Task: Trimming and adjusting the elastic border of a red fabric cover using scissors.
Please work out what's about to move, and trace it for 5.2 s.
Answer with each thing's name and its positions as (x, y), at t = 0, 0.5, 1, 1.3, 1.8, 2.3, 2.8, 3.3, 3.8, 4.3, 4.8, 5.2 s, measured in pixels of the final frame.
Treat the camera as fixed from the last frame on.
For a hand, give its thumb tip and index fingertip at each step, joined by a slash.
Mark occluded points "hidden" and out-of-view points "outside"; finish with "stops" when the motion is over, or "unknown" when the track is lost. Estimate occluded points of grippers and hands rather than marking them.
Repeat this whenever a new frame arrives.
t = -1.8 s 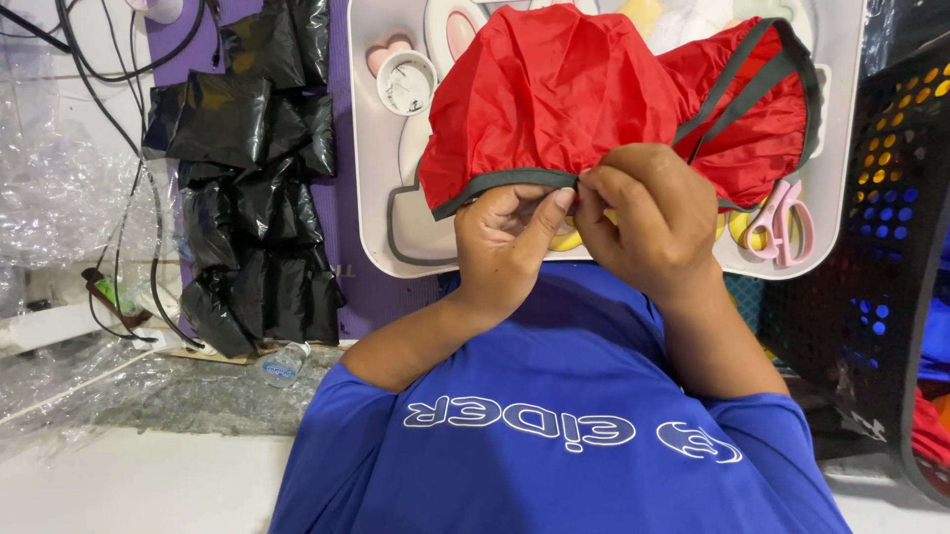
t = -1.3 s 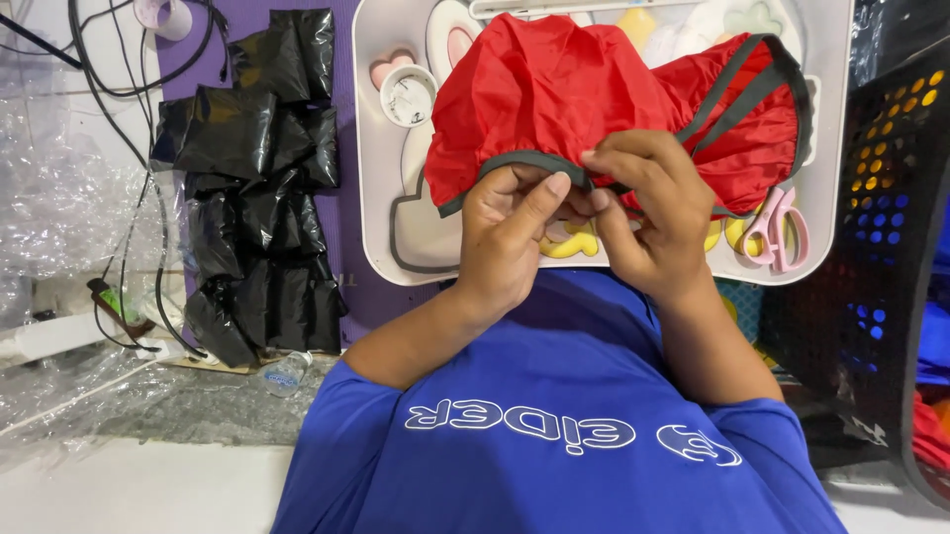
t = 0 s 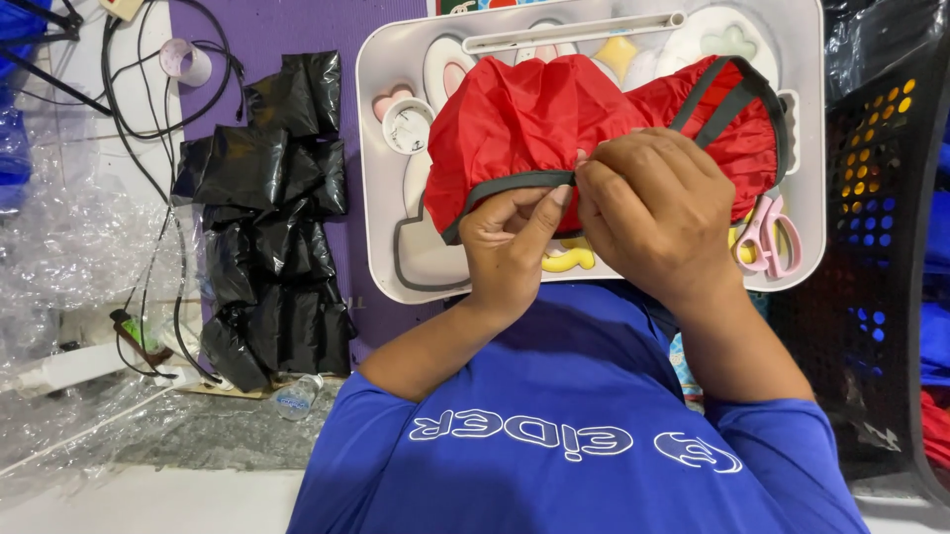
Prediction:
red fabric cover with gray elastic border: (594, 128) (598, 132) (597, 131) (612, 131) (603, 131) (597, 133) (594, 136) (586, 134) (588, 127) (591, 128) (606, 130) (602, 129)
pink-handled scissors: (766, 220) (766, 220) (766, 220) (766, 220) (763, 217) (784, 210) stops
left hand: (566, 194)/(569, 190) (573, 179)/(575, 175) (529, 166)/(542, 158) (520, 161)/(531, 162) (511, 161)/(540, 158) (520, 167)/(499, 150) (522, 174)/(508, 155) (519, 175)/(505, 157) (505, 172)/(481, 148) (483, 175)/(478, 156) (538, 189)/(535, 159) (490, 182)/(489, 154)
right hand: (589, 159)/(588, 174) (647, 164)/(637, 167) (780, 254)/(803, 251) (742, 245)/(779, 251) (742, 246)/(770, 243) (780, 229)/(783, 241) (575, 193)/(570, 185) (608, 165)/(606, 166) (624, 164)/(630, 170) (664, 156)/(655, 174) (584, 165)/(591, 160) (649, 162)/(637, 180)

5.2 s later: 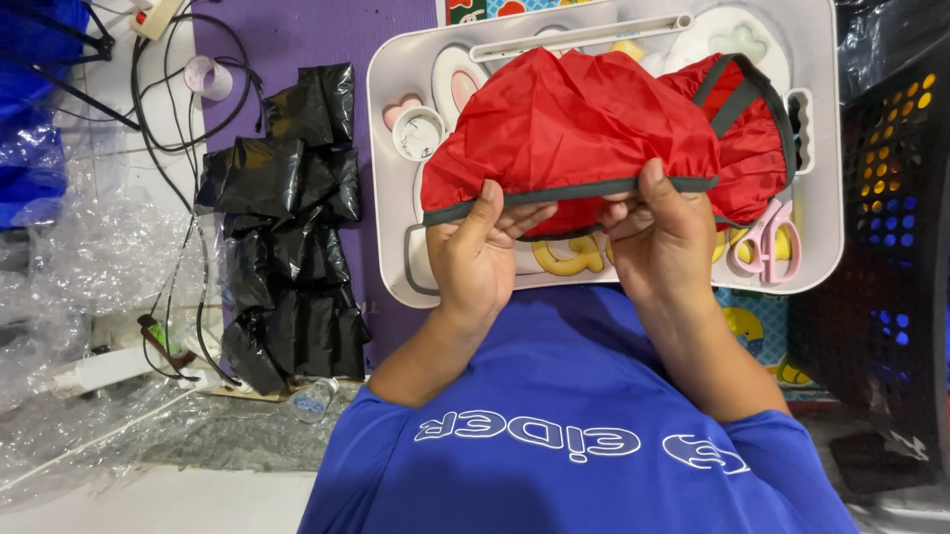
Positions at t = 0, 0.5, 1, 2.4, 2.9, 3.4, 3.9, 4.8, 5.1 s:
red fabric cover with gray elastic border: (603, 133) (595, 134) (564, 130) (552, 125) (555, 129) (547, 118) (540, 123) (537, 121) (545, 129)
left hand: (493, 187)/(492, 160) (483, 201)/(480, 176) (438, 192)/(397, 159) (532, 181)/(531, 171) (512, 188)/(515, 160) (533, 169)/(540, 149) (581, 165)/(562, 181) (526, 156)/(531, 141) (527, 183)/(532, 165)
right hand: (652, 166)/(640, 183) (670, 167)/(651, 187) (688, 148)/(656, 175) (656, 188)/(627, 190) (691, 183)/(682, 201) (663, 192)/(610, 237) (627, 297)/(613, 276) (616, 196)/(589, 210) (667, 180)/(653, 201)

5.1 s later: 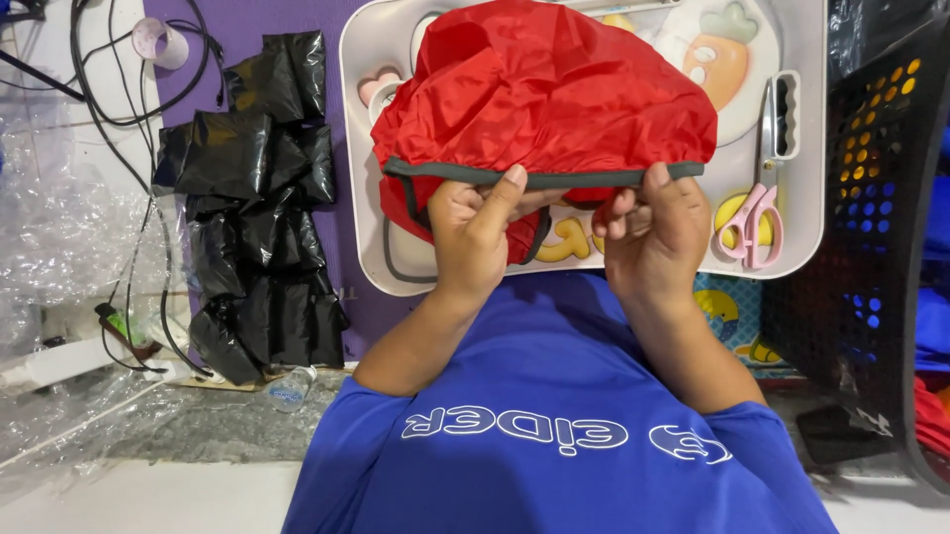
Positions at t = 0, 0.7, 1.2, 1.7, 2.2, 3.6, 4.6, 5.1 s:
red fabric cover with gray elastic border: (537, 110) (547, 114) (538, 114) (535, 118) (531, 120) (534, 112) (516, 123) (527, 118)
left hand: (519, 169)/(524, 149) (488, 169)/(489, 145) (506, 171)/(509, 150) (526, 187)/(525, 176) (502, 175)/(502, 170) (507, 172)/(506, 216) (566, 199)/(575, 209) (559, 191)/(568, 181)
right hand: (662, 166)/(647, 188) (706, 185)/(638, 184) (703, 180)/(632, 182) (599, 182)/(595, 185) (655, 175)/(647, 188) (679, 180)/(669, 179) (606, 183)/(614, 172) (624, 180)/(621, 179)

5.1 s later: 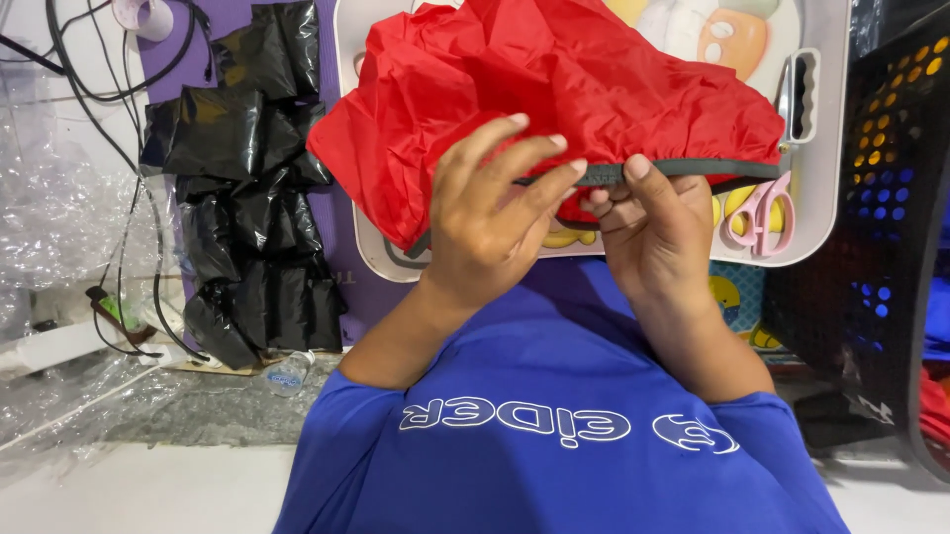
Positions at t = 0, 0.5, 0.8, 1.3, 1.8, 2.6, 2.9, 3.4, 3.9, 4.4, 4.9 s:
red fabric cover with gray elastic border: (534, 95) (524, 103) (516, 111) (514, 114) (516, 107) (517, 115) (519, 116) (521, 118) (515, 115) stops
pink-handled scissors: (781, 166) (781, 166) (781, 166) (781, 166) (781, 166) (781, 166) (781, 166) (781, 166) (782, 159) (786, 168) (712, 220)
left hand: (571, 176)/(581, 164) (553, 173)/(563, 177) (561, 182)/(562, 199) (557, 195)/(560, 207) (568, 185)/(575, 194) (584, 190)/(584, 179) (584, 190)/(585, 182) (587, 199)/(590, 183) (586, 180)/(578, 164) (575, 168)/(577, 161) (583, 170)/(589, 151)
right hand: (636, 164)/(633, 162) (651, 187)/(618, 204) (616, 196)/(630, 156) (629, 184)/(623, 204) (605, 176)/(619, 172) (600, 180)/(602, 171) (601, 180)/(599, 181) (608, 175)/(605, 179) (761, 215)/(793, 216) (768, 213)/(782, 220) (682, 261)/(706, 238)

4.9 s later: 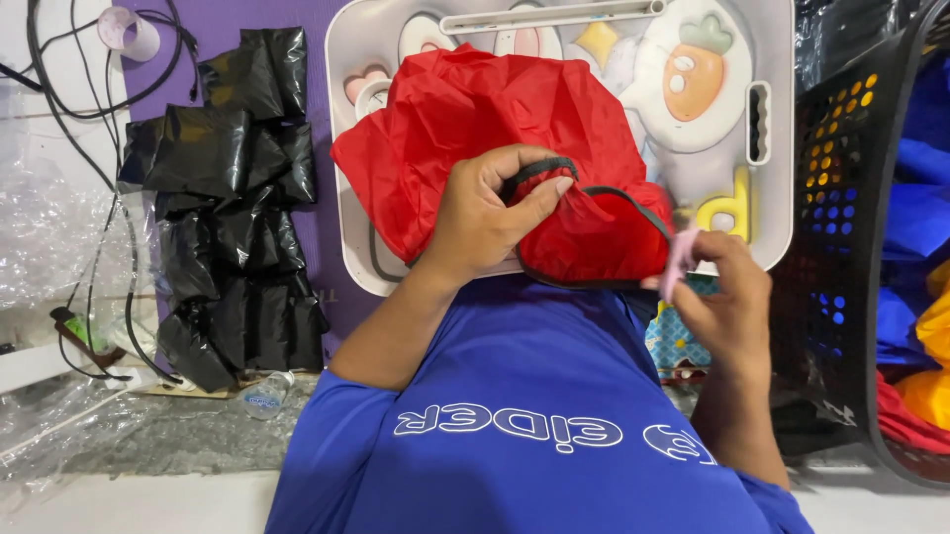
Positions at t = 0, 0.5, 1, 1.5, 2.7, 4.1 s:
pink-handled scissors: (683, 230) (637, 224) stops
right hand: (658, 271)/(679, 249) (655, 279)/(657, 252) (641, 274)/(648, 250) (646, 268)/(642, 253) (632, 268)/(643, 249) (616, 274)/(635, 254)

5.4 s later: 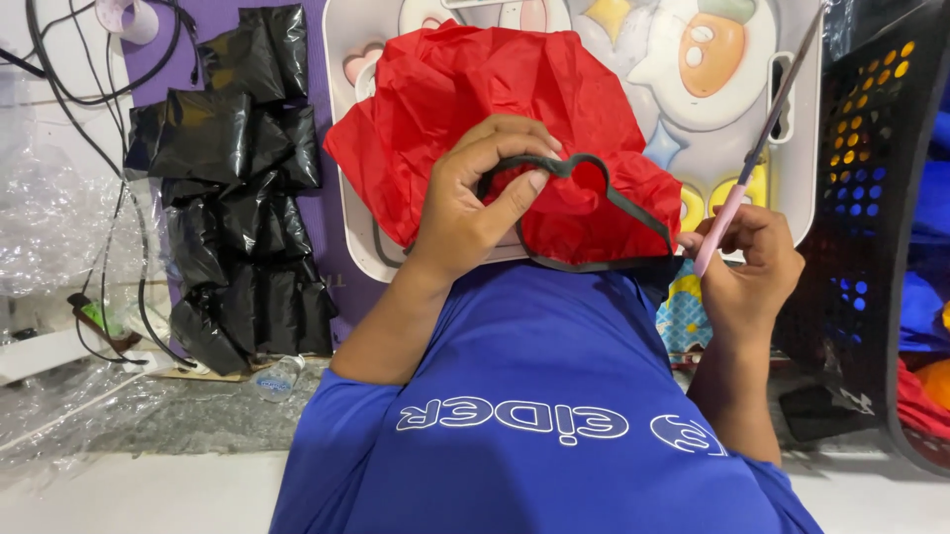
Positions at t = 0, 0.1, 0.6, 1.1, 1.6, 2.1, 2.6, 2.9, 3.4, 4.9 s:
red fabric cover with gray elastic border: (497, 104) (498, 107) (512, 117) (505, 121) (505, 123) (501, 122) (490, 113) (483, 116) (475, 125) (521, 140)
pink-handled scissors: (751, 163) (740, 169) (656, 215) (634, 222) (638, 221) (645, 213) (745, 157) (737, 169) (728, 161) (724, 142)
left hand: (543, 173)/(555, 160) (548, 176)/(556, 163) (569, 178)/(572, 178) (564, 189)/(565, 179) (567, 189)/(570, 181) (566, 185)/(570, 174) (563, 183)/(562, 176) (575, 187)/(571, 175) (556, 185)/(550, 190) (549, 213)/(552, 237)
right hand: (673, 233)/(720, 217) (672, 231)/(714, 221) (633, 268)/(671, 243) (641, 273)/(660, 248) (653, 273)/(667, 252) (661, 261)/(665, 244) (731, 231)/(756, 213) (726, 208)/(752, 228) (724, 229)/(747, 212) (646, 206)/(638, 227)

